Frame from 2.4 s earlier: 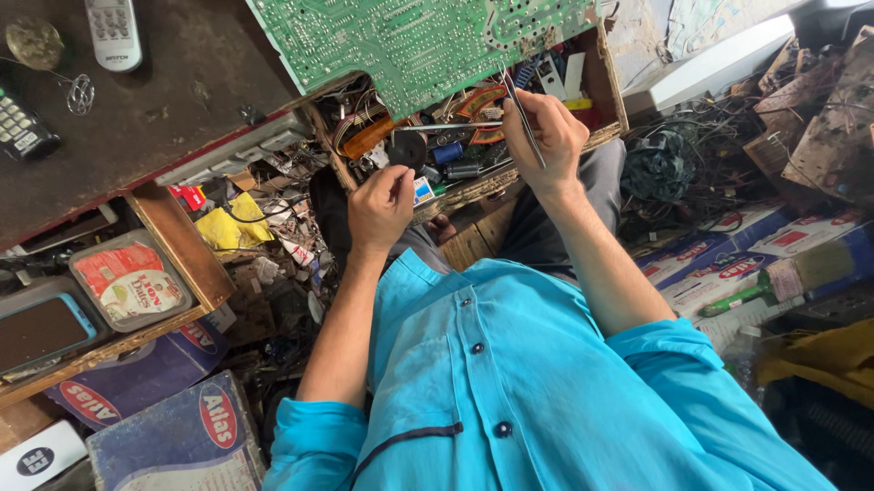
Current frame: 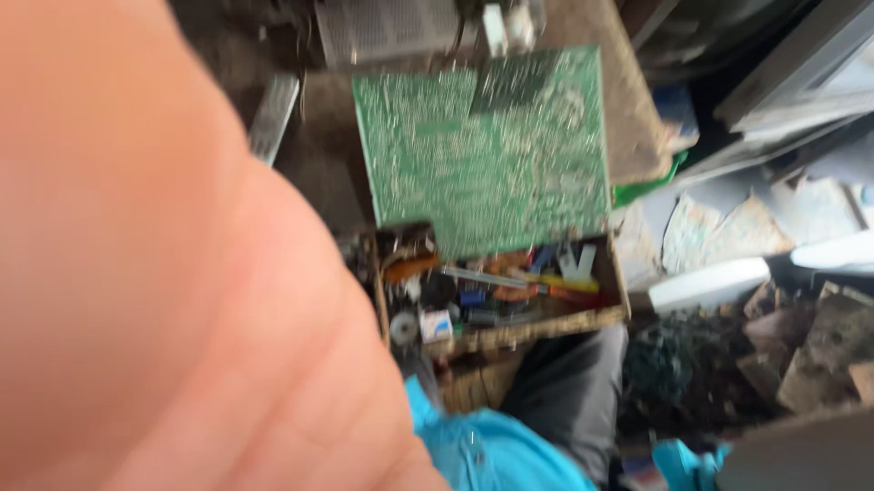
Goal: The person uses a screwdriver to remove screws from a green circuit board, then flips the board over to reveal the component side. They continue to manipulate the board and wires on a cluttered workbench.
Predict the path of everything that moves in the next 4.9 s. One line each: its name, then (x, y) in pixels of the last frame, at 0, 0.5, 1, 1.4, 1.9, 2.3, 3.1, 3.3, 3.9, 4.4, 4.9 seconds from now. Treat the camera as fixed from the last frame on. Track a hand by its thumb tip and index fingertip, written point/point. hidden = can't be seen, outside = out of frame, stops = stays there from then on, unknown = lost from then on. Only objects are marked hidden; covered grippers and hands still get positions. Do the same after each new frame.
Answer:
metal tweezers: hidden hidden (582, 283) (536, 305) (536, 299) (535, 297) (542, 295) stops
left hand: (477, 279)/(438, 232) (557, 360)/(538, 319) (419, 276)/(410, 275) (406, 295)/(394, 307) (407, 296)/(395, 309) (408, 295)/(396, 308) (407, 296)/(395, 309) (407, 295)/(395, 308) (412, 293)/(401, 305) stops

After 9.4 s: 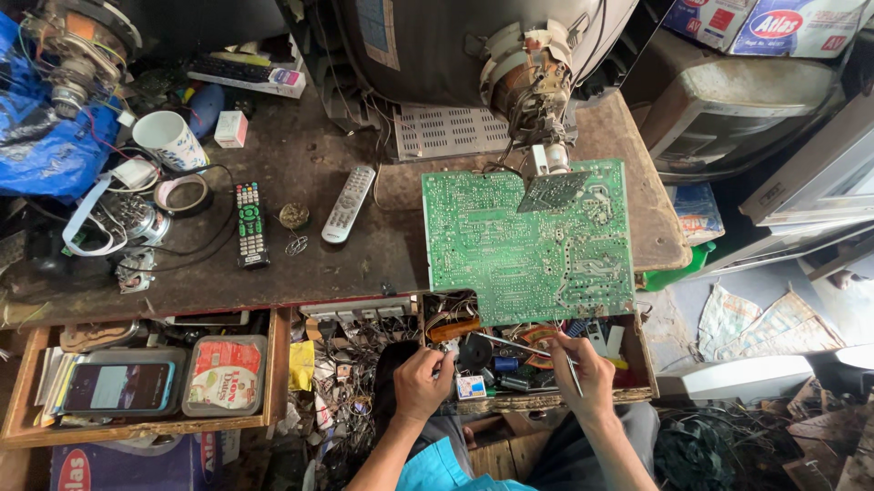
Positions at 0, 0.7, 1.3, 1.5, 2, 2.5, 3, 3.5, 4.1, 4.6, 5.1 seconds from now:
metal tweezers: (571, 367) (569, 364) (569, 372) (566, 375) (564, 366) (559, 367) (555, 365) (555, 370) (553, 364) (581, 344) (608, 361)
right hand: (555, 346)/(559, 340) (555, 344)/(559, 337) (555, 350)/(566, 344) (553, 353)/(562, 352) (550, 347)/(559, 345) (545, 347)/(554, 345) (542, 345)/(550, 344) (539, 345)/(545, 336) (541, 346)/(547, 340) (568, 319)/(573, 316) (592, 334)/(604, 335)

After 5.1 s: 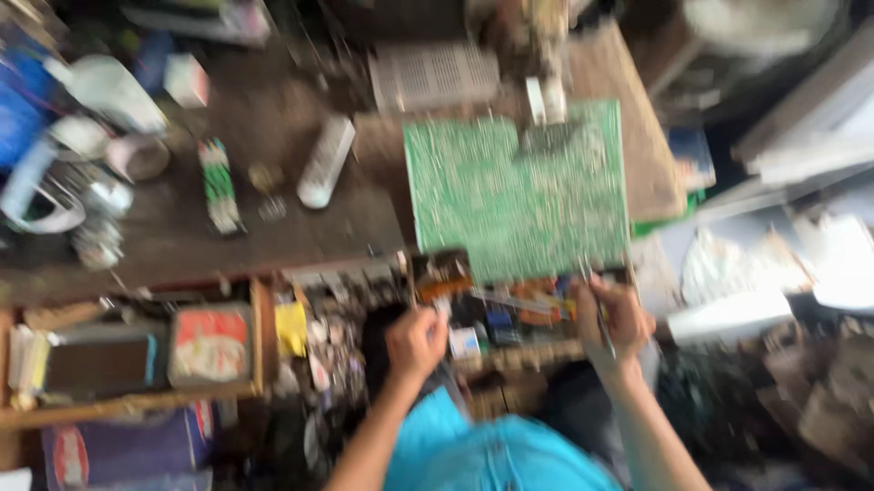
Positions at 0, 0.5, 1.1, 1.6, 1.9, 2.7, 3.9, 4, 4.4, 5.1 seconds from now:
metal tweezers: (599, 312) (577, 322) (565, 316) stops
right hand: (584, 286)/(596, 287) (564, 300)/(573, 300) (552, 296)/(560, 296) (549, 297)/(556, 297) stops

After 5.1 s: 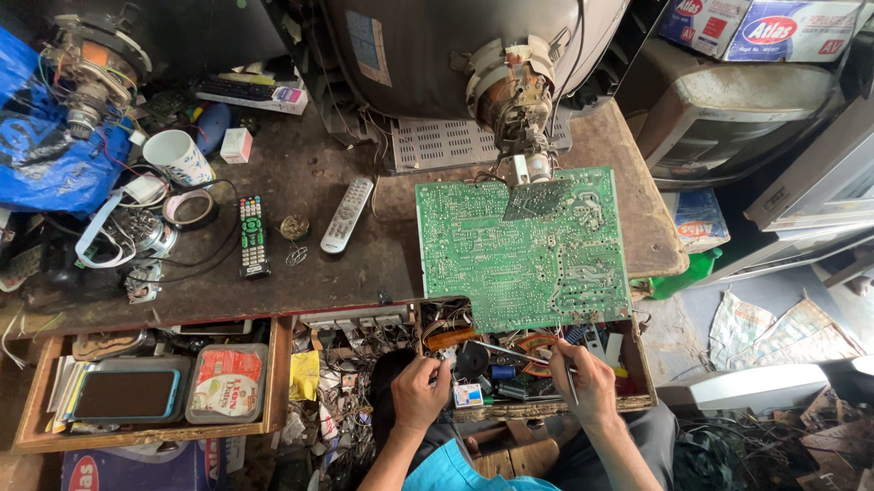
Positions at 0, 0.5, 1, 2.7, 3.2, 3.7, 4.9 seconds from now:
metal tweezers: (568, 374) (571, 374) (554, 378) (537, 373) (539, 372) (540, 372) (541, 379)
right hand: (555, 352)/(561, 348) (558, 350)/(565, 344) (539, 355)/(548, 355) (545, 349)/(524, 360) (527, 360)/(532, 347) (529, 359)/(533, 346) (530, 366)/(536, 360)

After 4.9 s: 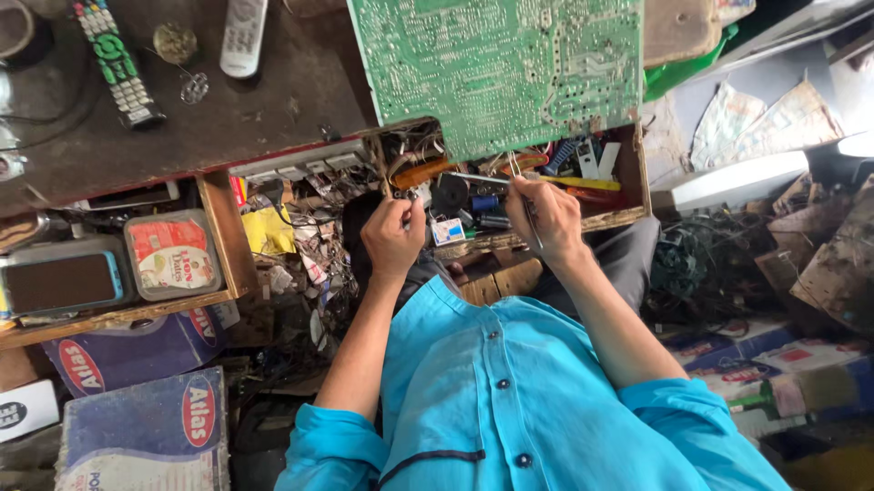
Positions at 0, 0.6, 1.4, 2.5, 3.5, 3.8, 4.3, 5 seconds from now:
right hand: (514, 193)/(521, 185) (503, 185)/(511, 179) (525, 170)/(511, 209) (500, 184)/(506, 172) (501, 183)/(506, 172) (500, 183)/(506, 173) (499, 182)/(506, 174) (519, 191)/(522, 185)

